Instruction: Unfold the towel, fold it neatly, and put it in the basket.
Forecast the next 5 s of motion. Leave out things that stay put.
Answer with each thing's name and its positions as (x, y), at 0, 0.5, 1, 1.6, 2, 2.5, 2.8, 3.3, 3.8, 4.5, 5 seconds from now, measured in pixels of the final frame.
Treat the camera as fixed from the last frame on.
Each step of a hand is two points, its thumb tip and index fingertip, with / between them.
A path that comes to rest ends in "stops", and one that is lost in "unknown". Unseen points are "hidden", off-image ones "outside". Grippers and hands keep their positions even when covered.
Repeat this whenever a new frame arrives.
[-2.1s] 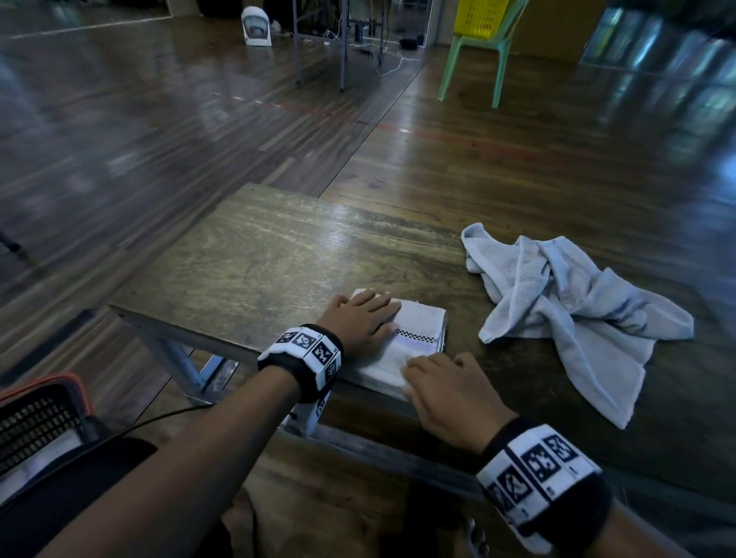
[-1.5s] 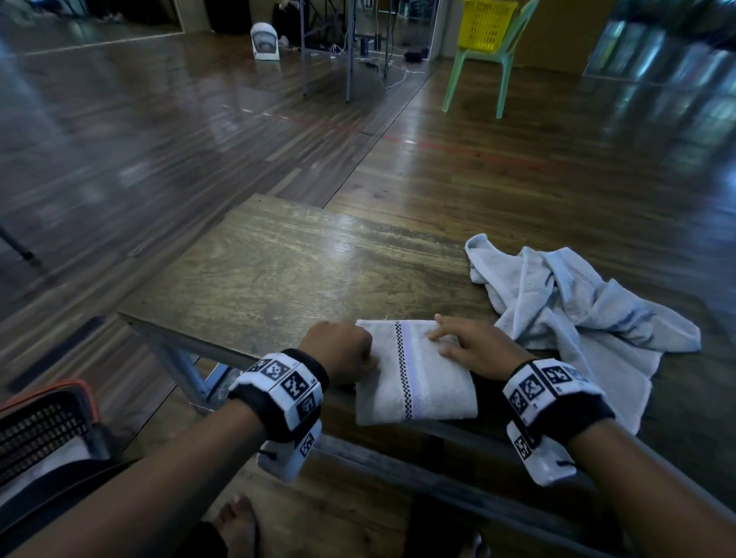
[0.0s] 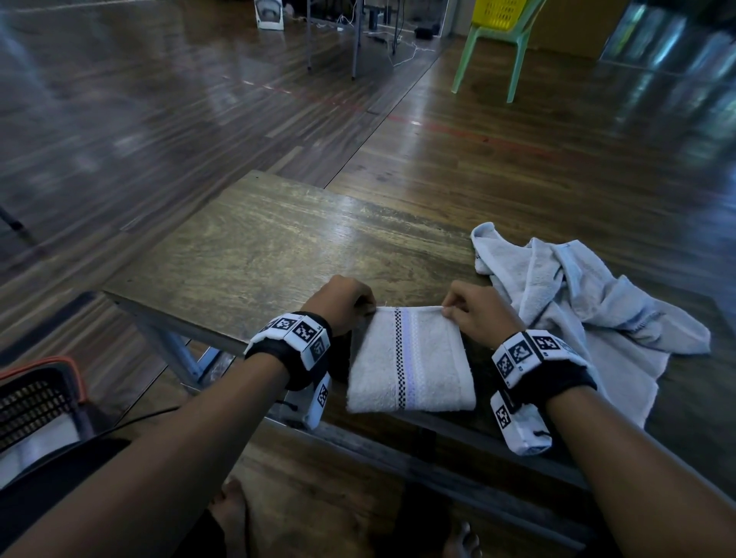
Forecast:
white towel with checkered stripe: (409, 360) (416, 359) (411, 354) (406, 353) (407, 360) (402, 401) (356, 449) hidden outside (7, 495) (32, 463)
left hand: (365, 303)/(369, 306) (407, 338)/(400, 316) (401, 338)/(393, 302) (351, 313)/(337, 328) (366, 342)/(344, 351) (350, 387)/(346, 391) (283, 431)/(295, 414) unknown
right hand: (445, 308)/(447, 311) (428, 329)/(435, 318) (418, 337)/(437, 307) (449, 333)/(459, 344) (442, 344)/(468, 358) (456, 391)/(449, 388) (428, 435)/(422, 405) unknown

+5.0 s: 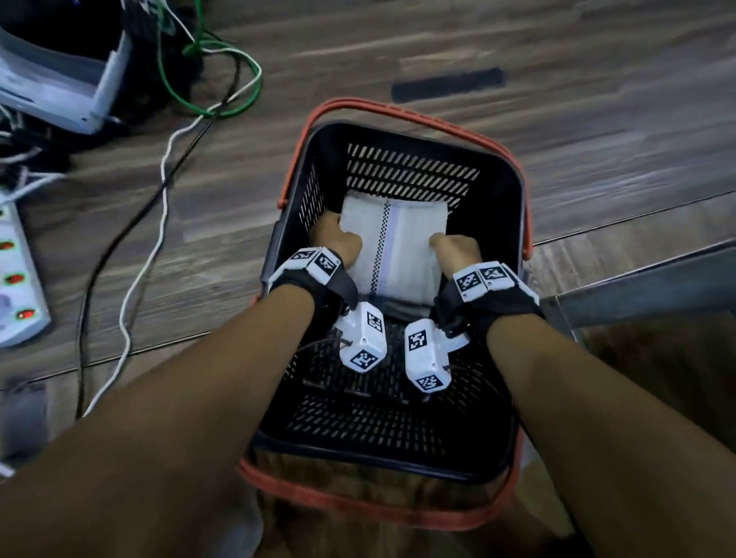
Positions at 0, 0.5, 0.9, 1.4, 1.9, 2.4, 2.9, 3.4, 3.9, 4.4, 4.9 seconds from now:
white towel with checkered stripe: (392, 249) (388, 249) (388, 247) (401, 290) (401, 290) hidden hidden hidden hidden hidden hidden
left hand: (346, 235)/(346, 220) (370, 245)/(359, 210) (373, 246)/(363, 210) (455, 256)/(387, 250) unknown
right hand: (436, 241)/(430, 255) (401, 249)/(423, 220) (399, 251)/(421, 220) (503, 354)/(543, 392) unknown

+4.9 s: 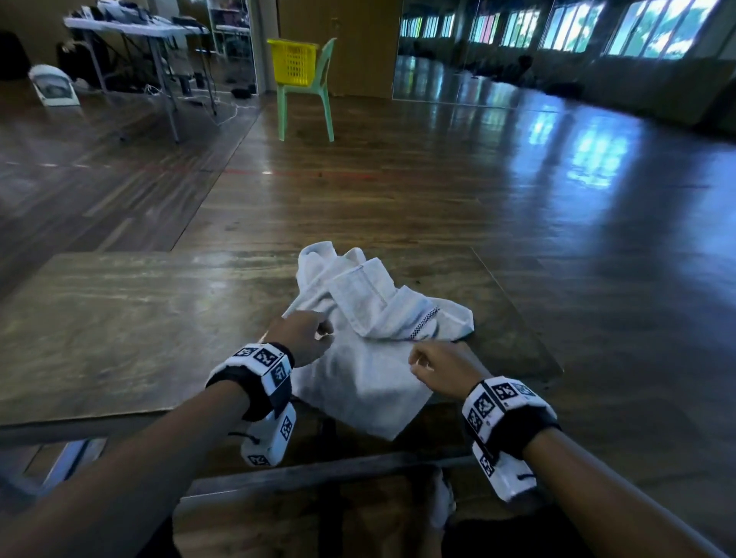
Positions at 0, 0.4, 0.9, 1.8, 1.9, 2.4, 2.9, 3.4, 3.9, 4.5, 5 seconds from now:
white towel with checkered stripe: (370, 351) (367, 321) (355, 328) (413, 46) (360, 3) hidden hidden (41, 152) outside (136, 260) (208, 411)
left hand: (332, 333)/(329, 332) (359, 331)/(361, 320) (347, 263)/(358, 257) unknown
right hand: (412, 364)/(412, 362) (386, 323)/(371, 308) (407, 268)/(407, 269) outside outside unknown

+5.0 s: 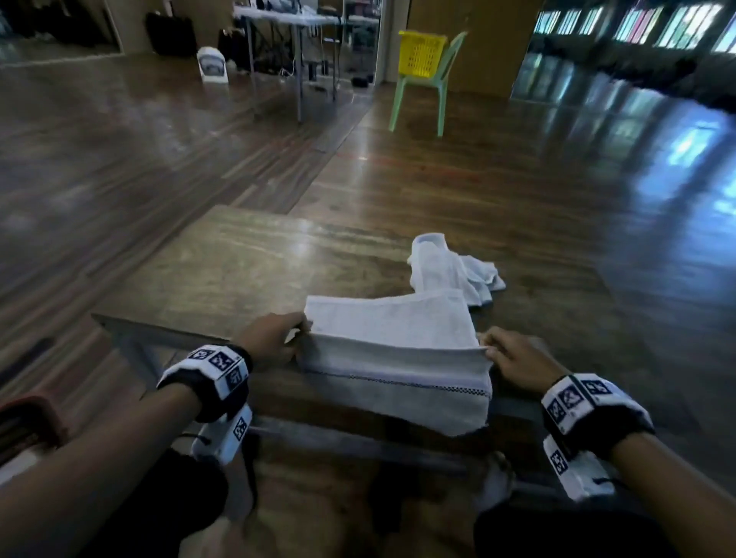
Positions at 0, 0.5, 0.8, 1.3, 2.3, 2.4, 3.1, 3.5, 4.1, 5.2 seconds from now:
white towel with checkered stripe: (397, 359) (390, 383) (399, 362) (392, 370) (392, 368) (393, 364) (383, 362) (414, 367) (416, 405) (417, 322)
left hand: (301, 341)/(303, 340) (312, 341)/(303, 344) (314, 311)/(312, 310) (306, 309)/(305, 313) (311, 313)/(309, 307) (310, 310)/(308, 305) (292, 298)/(292, 296) (281, 280)/(281, 276) (272, 329)/(273, 314) (293, 283)/(297, 280)
right hand: (485, 350)/(487, 355) (488, 351)/(484, 354) (481, 309)/(477, 311) (459, 328)/(460, 326) (465, 329)/(464, 327) (467, 328)/(466, 325) (506, 342)/(496, 338) (563, 318)/(553, 311) (589, 353)/(577, 351) (552, 333)/(546, 329)

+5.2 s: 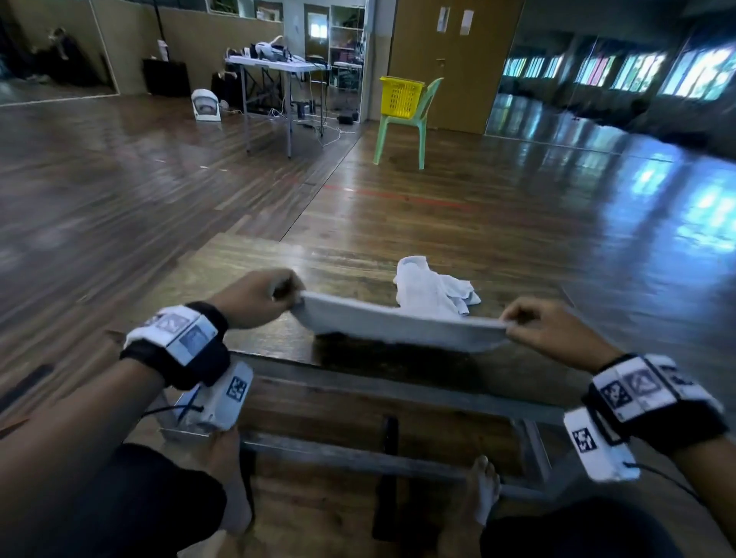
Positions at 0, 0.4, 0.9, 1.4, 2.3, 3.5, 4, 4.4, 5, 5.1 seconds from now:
white towel with checkered stripe: (400, 326) (385, 362) (388, 356) (390, 360) (391, 257) (386, 330) (384, 329) (385, 332) (385, 344) (385, 345)
left hand: (297, 296)/(300, 294) (301, 345)/(303, 343) (318, 311)/(319, 311) (327, 315)/(328, 311) (307, 275)/(310, 270) (375, 343)/(363, 326) (368, 345)/(362, 324) (341, 356)/(332, 330) (374, 328)/(370, 311) (377, 337)/(371, 318)
right hand: (508, 331)/(501, 327) (473, 375)/(469, 372) (465, 338)/(461, 335) (454, 342)/(448, 334) (472, 296)/(470, 288) (465, 356)/(468, 358) (451, 342)/(454, 327) (427, 377)/(428, 349) (409, 330)/(416, 315) (408, 340)/(419, 324)

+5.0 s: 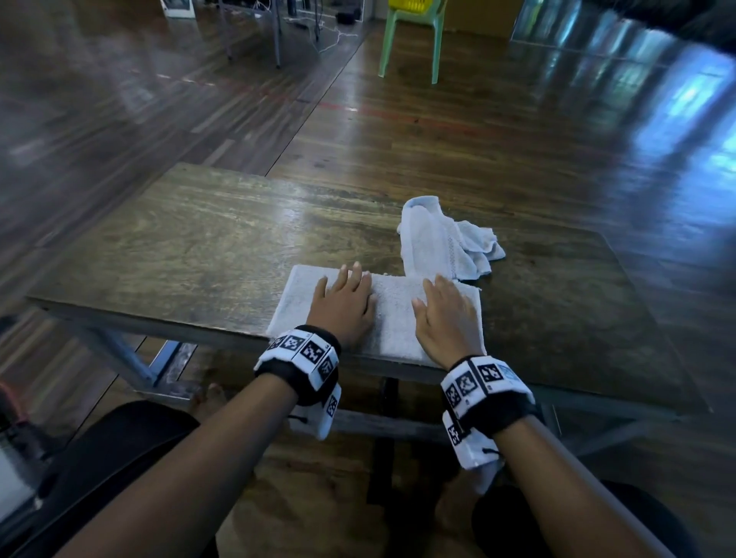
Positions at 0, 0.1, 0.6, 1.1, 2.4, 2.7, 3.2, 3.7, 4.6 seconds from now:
white towel with checkered stripe: (385, 315) (385, 314) (386, 316) (364, 318) (368, 316) (409, 316) (393, 322) (407, 334) (390, 345)
left hand: (372, 295)/(368, 271) (376, 306)/(369, 280) (334, 303)/(321, 275) (288, 329)/(270, 330) (326, 280)/(327, 266) (406, 323)/(407, 309) (405, 378)/(406, 367) (401, 314)/(403, 302) (358, 330)/(349, 328)
right hand: (417, 298)/(426, 277) (415, 310)/(430, 288) (451, 314)/(473, 298) (341, 262)/(344, 270) (376, 233)/(373, 228) (438, 257)/(429, 265) (448, 305)/(451, 300) (447, 299)/(449, 302) (424, 325)/(405, 318)

